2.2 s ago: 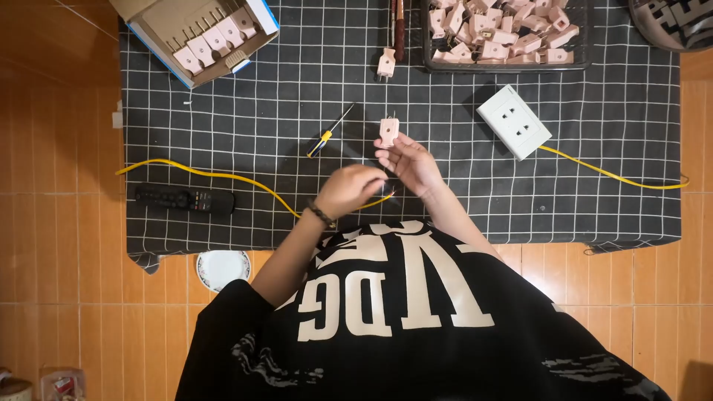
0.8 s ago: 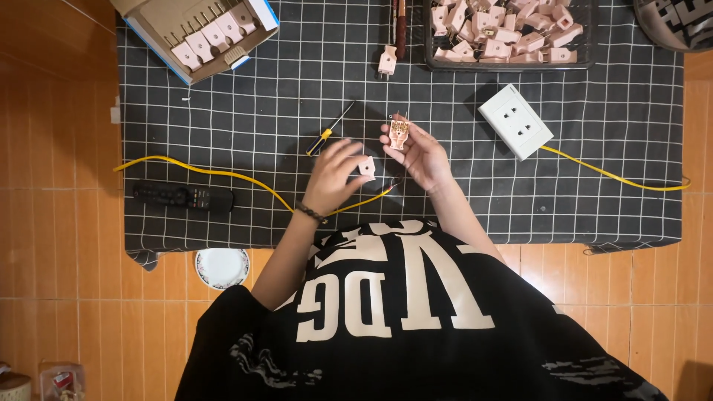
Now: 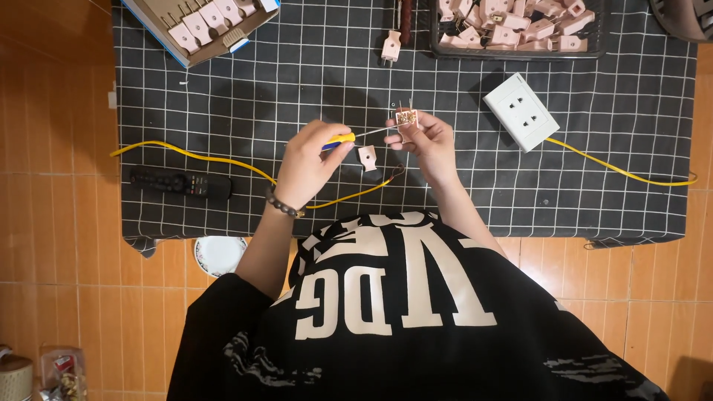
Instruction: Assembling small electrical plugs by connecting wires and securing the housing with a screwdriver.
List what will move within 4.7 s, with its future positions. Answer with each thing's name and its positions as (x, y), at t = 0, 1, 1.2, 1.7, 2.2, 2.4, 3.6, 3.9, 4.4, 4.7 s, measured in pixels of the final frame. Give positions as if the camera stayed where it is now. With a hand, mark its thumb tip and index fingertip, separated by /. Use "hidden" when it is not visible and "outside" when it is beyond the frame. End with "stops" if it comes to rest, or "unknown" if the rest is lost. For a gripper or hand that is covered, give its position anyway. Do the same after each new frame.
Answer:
yellow and blue screwdriver: (350, 137) (371, 140) (363, 133) (368, 129) (374, 122) (372, 124) (370, 118) (374, 124) (371, 126) (378, 126)
left hand: (350, 144)/(349, 131) (370, 142)/(359, 144) (357, 139)/(369, 125) (362, 135)/(371, 126) (374, 119)/(359, 123) (369, 129)/(374, 122) (369, 126)/(370, 112) (373, 133)/(375, 120) (372, 136)/(383, 126) (377, 129)/(382, 115)
right hand: (403, 123)/(397, 112) (407, 121)/(408, 106) (404, 121)/(406, 106) (401, 122)/(402, 108) (400, 124)/(400, 111) (401, 122)/(401, 110) (416, 114)/(410, 100) (415, 114)/(409, 99) (413, 118)/(408, 103) (409, 119)/(407, 104)

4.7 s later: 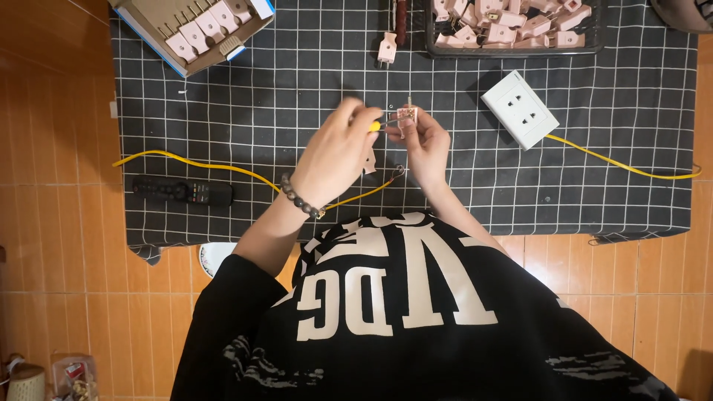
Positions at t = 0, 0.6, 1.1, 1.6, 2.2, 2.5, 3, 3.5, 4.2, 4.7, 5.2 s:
yellow and blue screwdriver: (374, 127) (375, 125) (376, 126) (370, 129) (307, 130) (294, 130) (305, 137) stops
brass plug pin: (404, 111) (407, 112) (409, 110) (405, 110) (365, 127) stops
left hand: (374, 131)/(378, 117) (375, 116)/(367, 120) (370, 122)/(369, 124) (369, 133)/(378, 124) (316, 125)/(312, 120) (304, 147)/(308, 137) (275, 168)/(265, 151) (254, 193)/(225, 180) (235, 192)/(198, 182) (236, 185)/(193, 181) (236, 185)/(194, 184)

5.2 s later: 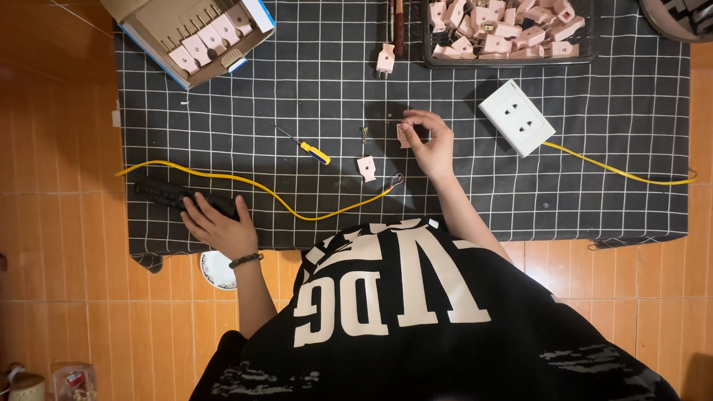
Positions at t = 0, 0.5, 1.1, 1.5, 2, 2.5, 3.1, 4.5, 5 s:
brass plug pin: hidden (387, 157) (390, 153) (391, 151) (405, 148) (428, 144) (448, 132) (401, 142) (401, 148)
left hand: (238, 194)/(196, 193) (240, 193)/(198, 193) (233, 194)/(197, 190) (233, 194)/(195, 192) (232, 192)/(190, 192) (365, 181)/(369, 171) (402, 179)/(403, 173) (388, 149)/(390, 141) (388, 152)/(392, 145)
right hand: (403, 123)/(403, 123) (385, 160)/(386, 160) (390, 156)/(390, 157) (390, 153)/(390, 155) (405, 148)/(405, 149) (429, 137)/(429, 136) (449, 129)/(451, 129) (400, 143)/(401, 139) (394, 153)/(397, 147)

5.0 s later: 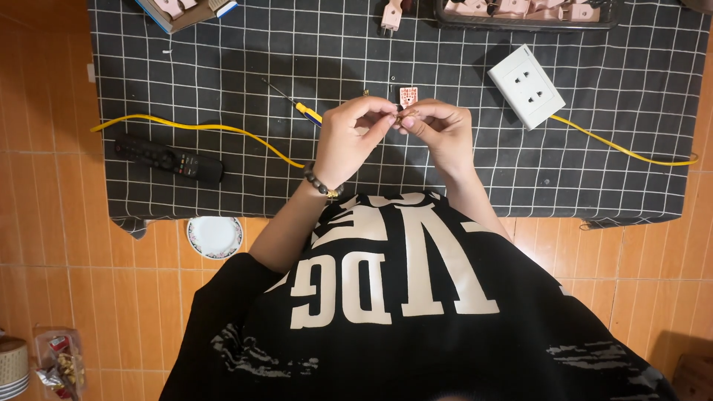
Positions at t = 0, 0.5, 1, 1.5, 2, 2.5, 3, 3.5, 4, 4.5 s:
yellow and blue screwdriver: (300, 107) (300, 107) (300, 107) (300, 107) (300, 107) (292, 98) (336, 99) (351, 114) (363, 120) (367, 122)
brass plug pin: (404, 114) (405, 121) (403, 124) (405, 112) (425, 100) (426, 102) (430, 102) (430, 108) (426, 113) (420, 116)
left hand: (392, 116)/(396, 108) (394, 120)/(404, 106) (392, 127)/(394, 99) (392, 129)/(389, 91) (343, 115)/(336, 93) (314, 123)/(306, 108) (327, 106)/(327, 87) (344, 120)/(341, 111) (357, 128)/(361, 119) (365, 131)/(380, 122)
right hand: (397, 119)/(401, 112) (401, 123)/(403, 119) (401, 124)/(405, 120) (400, 113)/(402, 108) (423, 100)/(420, 99) (428, 100)/(425, 96) (431, 102)/(429, 98) (429, 107)/(431, 103) (423, 114)/(426, 111) (419, 117)/(421, 117)

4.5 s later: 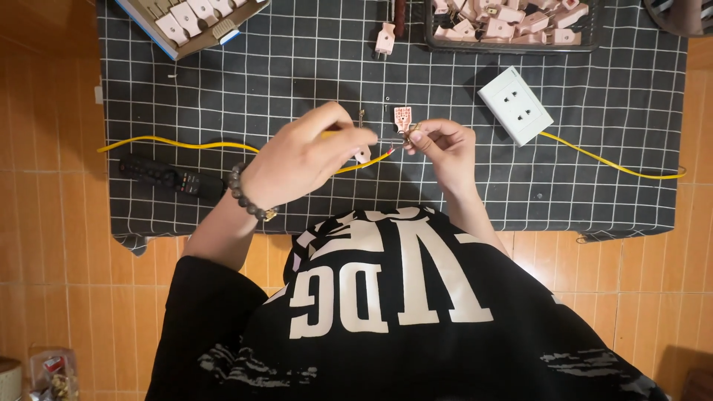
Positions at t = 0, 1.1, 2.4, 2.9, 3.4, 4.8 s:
yellow and blue screwdriver: (354, 138) (186, 151) (195, 170) stops
left hand: (357, 146)/(371, 138) (189, 152)/(182, 147) (196, 177)/(177, 167) (196, 178)/(179, 169) (197, 178)/(180, 169) (193, 173)/(174, 163)
right hand: (410, 132)/(412, 132) (404, 124)/(403, 124) (409, 117)/(411, 115) (400, 124)/(406, 115) stops

